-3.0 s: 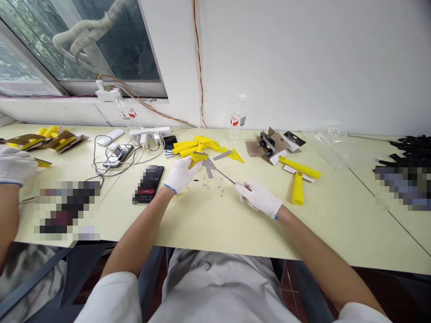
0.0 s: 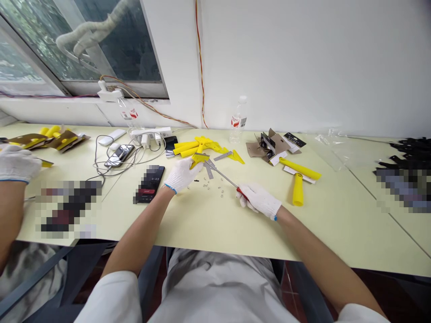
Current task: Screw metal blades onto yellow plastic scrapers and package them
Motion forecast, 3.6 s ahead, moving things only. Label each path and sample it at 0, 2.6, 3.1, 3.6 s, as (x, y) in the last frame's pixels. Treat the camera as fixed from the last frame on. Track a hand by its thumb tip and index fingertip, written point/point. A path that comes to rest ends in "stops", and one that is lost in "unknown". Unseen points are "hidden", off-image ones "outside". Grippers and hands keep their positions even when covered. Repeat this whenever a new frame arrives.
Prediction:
red-handled screwdriver: (236, 188) (255, 181) stops
yellow plastic scraper: (196, 161) (189, 177) stops
metal scraper blade: (201, 154) (208, 159) (219, 158) hidden
left hand: (202, 164)/(192, 170) (202, 168)/(201, 167) (200, 164)/(199, 171) (200, 165)/(198, 174)
right hand: (237, 186)/(238, 198) (208, 168)/(211, 163) (219, 162)/(220, 160) (204, 158)/(209, 159)

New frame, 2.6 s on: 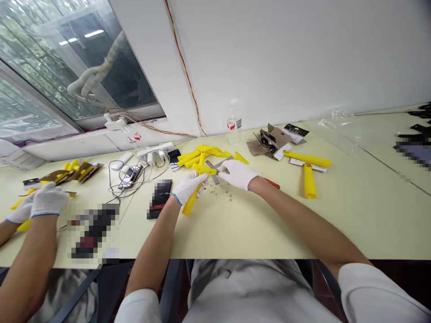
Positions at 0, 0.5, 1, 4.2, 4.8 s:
yellow plastic scraper: (309, 179) (309, 179) (309, 179) (296, 149) (236, 166)
black and white packaging card: (308, 165) (308, 165) (308, 165) (282, 136) (223, 159)
metal scraper blade: (211, 166) (223, 162) hidden hidden hidden
left hand: (207, 175)/(207, 174) (205, 172)/(205, 178) (204, 173)/(204, 182) (211, 157)/(211, 152) (211, 160)/(211, 158)
right hand: (213, 175)/(215, 169) (223, 166)/(223, 165) (208, 166)/(213, 165) (288, 154)/(291, 149) (231, 171)/(230, 165)

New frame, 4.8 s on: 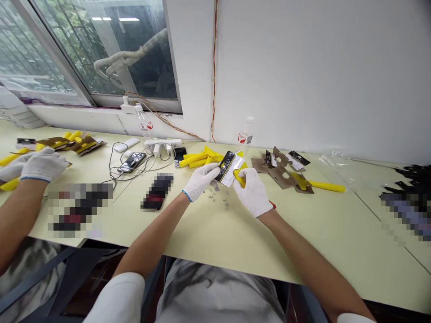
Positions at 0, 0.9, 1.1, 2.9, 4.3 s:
red-handled screwdriver: (272, 205) hidden hidden (250, 187) (241, 196)
yellow plastic scraper: (239, 177) (228, 179) (230, 184) hidden (205, 179)
black and white packaging card: (229, 168) (216, 164) (219, 171) (269, 162) (269, 162)
right hand: (233, 181)/(235, 175) (225, 172)/(225, 161) (230, 167)/(229, 155) (243, 191)/(252, 198) (238, 200)/(244, 207)

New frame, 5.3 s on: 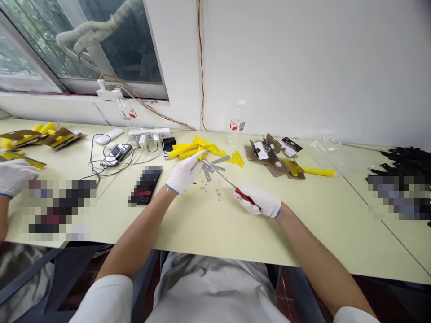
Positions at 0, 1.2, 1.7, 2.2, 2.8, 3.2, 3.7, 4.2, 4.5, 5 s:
left hand: (202, 161)/(201, 154) (203, 161)/(200, 160) (202, 161)/(199, 162) (202, 162)/(199, 163) (202, 161)/(198, 166) stops

